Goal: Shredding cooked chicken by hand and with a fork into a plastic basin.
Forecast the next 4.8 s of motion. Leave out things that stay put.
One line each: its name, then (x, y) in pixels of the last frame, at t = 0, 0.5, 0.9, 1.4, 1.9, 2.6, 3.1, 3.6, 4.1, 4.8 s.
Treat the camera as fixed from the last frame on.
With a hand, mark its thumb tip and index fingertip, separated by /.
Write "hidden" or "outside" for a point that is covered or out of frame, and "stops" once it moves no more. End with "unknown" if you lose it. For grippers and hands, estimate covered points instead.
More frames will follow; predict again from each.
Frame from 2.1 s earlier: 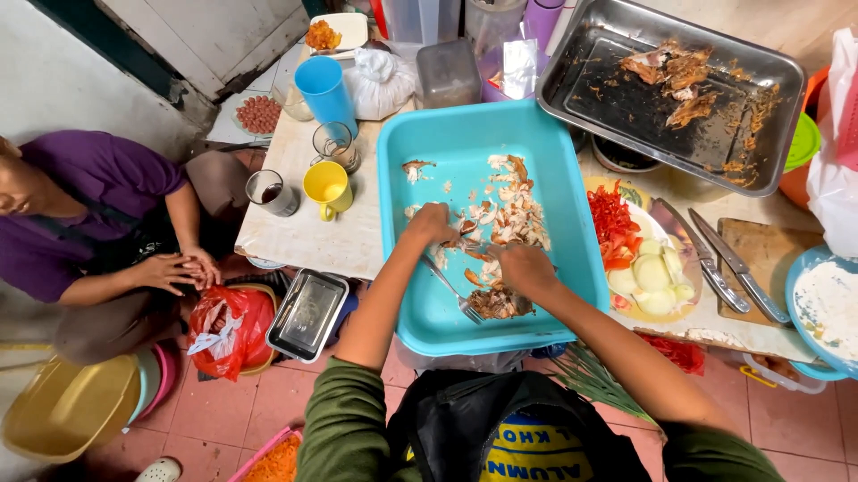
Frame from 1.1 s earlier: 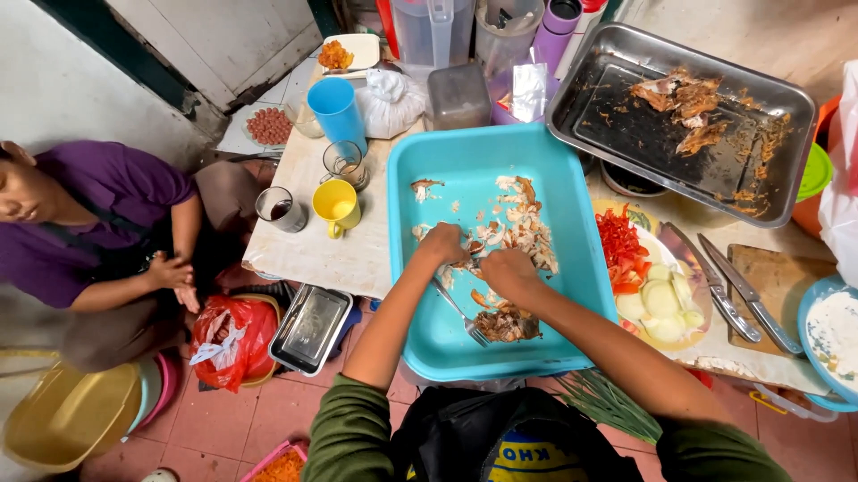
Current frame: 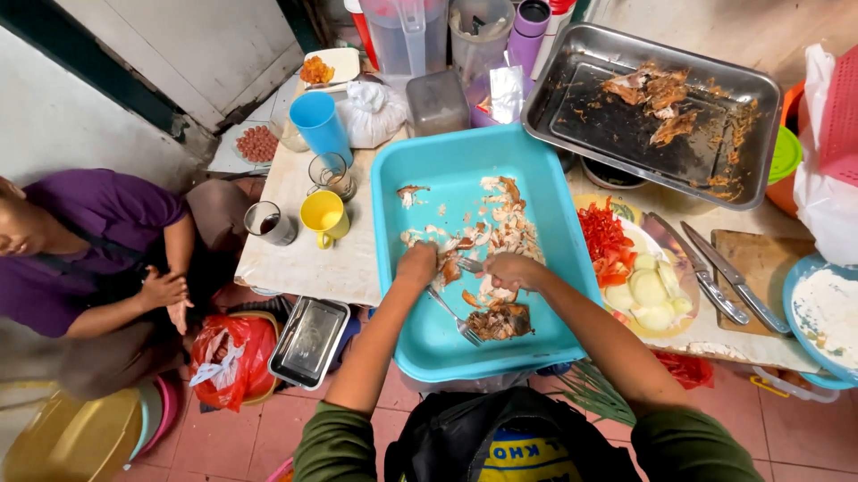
metal fork: (472, 265) (473, 263) (462, 267) (468, 280) (493, 275) (499, 263) (503, 255) (509, 247) (536, 264) (470, 278)
browned chicken drumstick bone: (446, 249) (445, 254) (447, 257) (446, 266) (453, 249) (455, 246) (471, 191) stops
small bony chicken piece: (449, 269) (449, 269) (449, 269) (449, 269) (449, 269) (449, 269) (465, 257) (475, 249) (450, 284) (449, 290)
left hand: (430, 263)/(428, 255) (429, 260)/(430, 253) (432, 265)/(432, 256) (435, 275)/(435, 256) (432, 266)/(433, 250) (443, 263)/(436, 246) (459, 218)/(458, 200) (475, 261)/(475, 242) (438, 251)/(432, 205) (426, 273)/(426, 274)
right hand: (486, 268)/(482, 273) (492, 267)/(477, 256) (482, 275)/(476, 265) (483, 282)/(481, 285) (502, 276)/(517, 289) (464, 289)/(466, 286) (525, 266)/(510, 252) (530, 264)/(518, 244) (552, 276)/(538, 257) (487, 278)/(486, 280)

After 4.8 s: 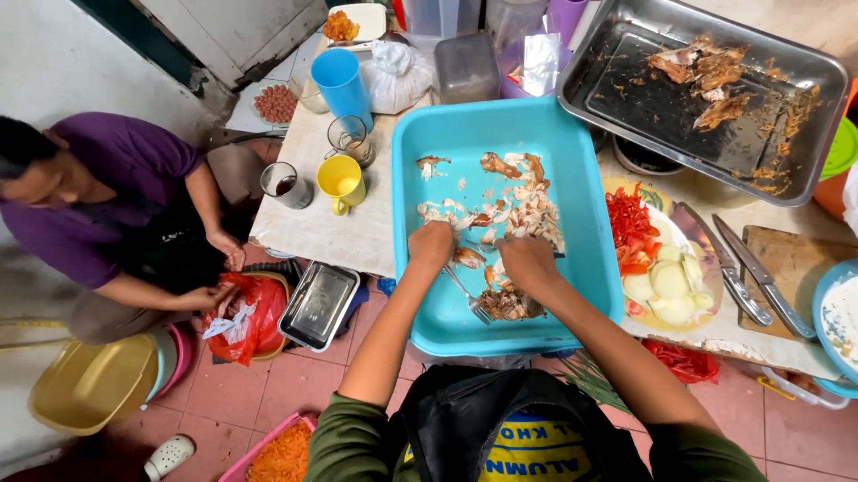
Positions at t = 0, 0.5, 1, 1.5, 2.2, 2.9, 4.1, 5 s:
metal fork: (491, 246) (488, 255) (476, 238) (477, 236) (527, 230) (533, 238) (529, 237) (491, 249)
small bony chicken piece: (466, 257) (464, 253) (462, 246) (464, 247) (471, 240) (504, 222) (477, 239) (491, 237)
left hand: (445, 238)/(444, 239) (447, 249)/(439, 244) (458, 245)/(439, 238) (460, 245)/(444, 242) (449, 221)/(447, 222) (509, 225)/(513, 216) (485, 211)/(482, 211) (496, 244)/(491, 237)
right hand: (508, 247)/(507, 249) (505, 254)/(506, 260) (494, 231)/(497, 238) (495, 238)/(498, 237) (554, 232)/(542, 224) (561, 246)/(553, 242) (556, 251)/(540, 235) (510, 258)/(500, 249)

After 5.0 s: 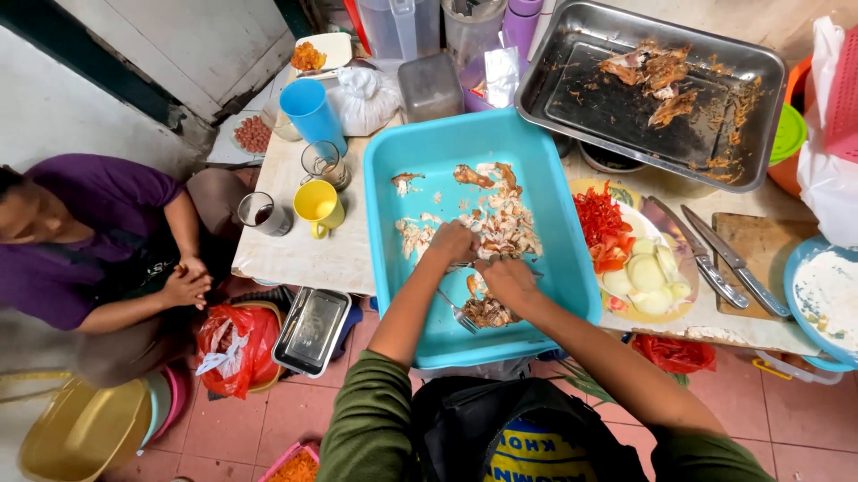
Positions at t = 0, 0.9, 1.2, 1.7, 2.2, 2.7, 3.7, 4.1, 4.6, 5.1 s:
metal fork: (472, 264) (489, 255) (501, 249) (462, 237) (458, 254) (467, 252) (480, 220) (466, 227) stops
small bony chicken piece: (472, 252) (436, 212) (447, 239) (450, 236) (452, 238) (451, 236) (453, 220) (451, 212) stops
left hand: (477, 258)/(472, 252) (431, 206)/(438, 192) (439, 238)/(442, 231) (442, 244)/(444, 239) (447, 251)/(446, 246) (454, 239)/(442, 238) (439, 223)/(439, 220) stops
right hand: (491, 271)/(481, 263) (508, 258)/(514, 265) (523, 251)/(512, 245) (482, 249)/(472, 244) (474, 256)/(475, 262) (488, 263)/(474, 253) (509, 245)/(492, 223) (493, 254)/(476, 232) (491, 250)/(474, 229) (492, 243)/(476, 224)

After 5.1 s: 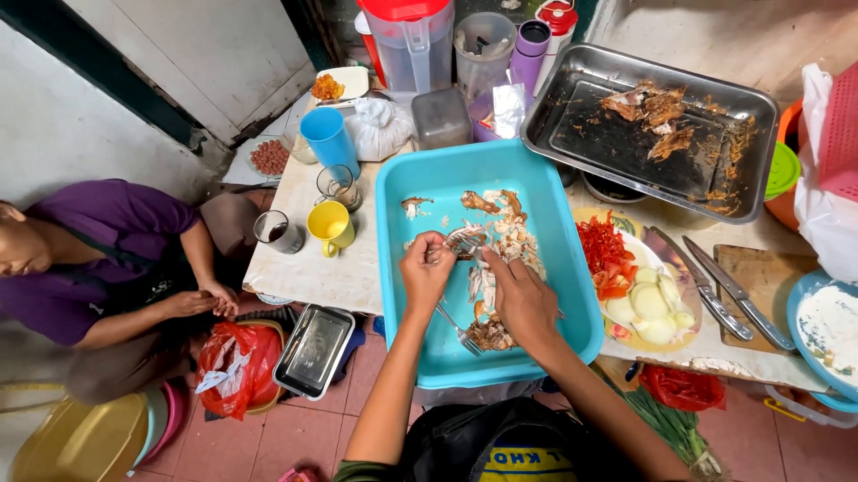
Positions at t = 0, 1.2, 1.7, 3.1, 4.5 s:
right hand: (501, 270)/(486, 251) (510, 277)/(495, 254) (505, 271)/(491, 250) (508, 279)/(488, 273) (495, 268)/(477, 274)

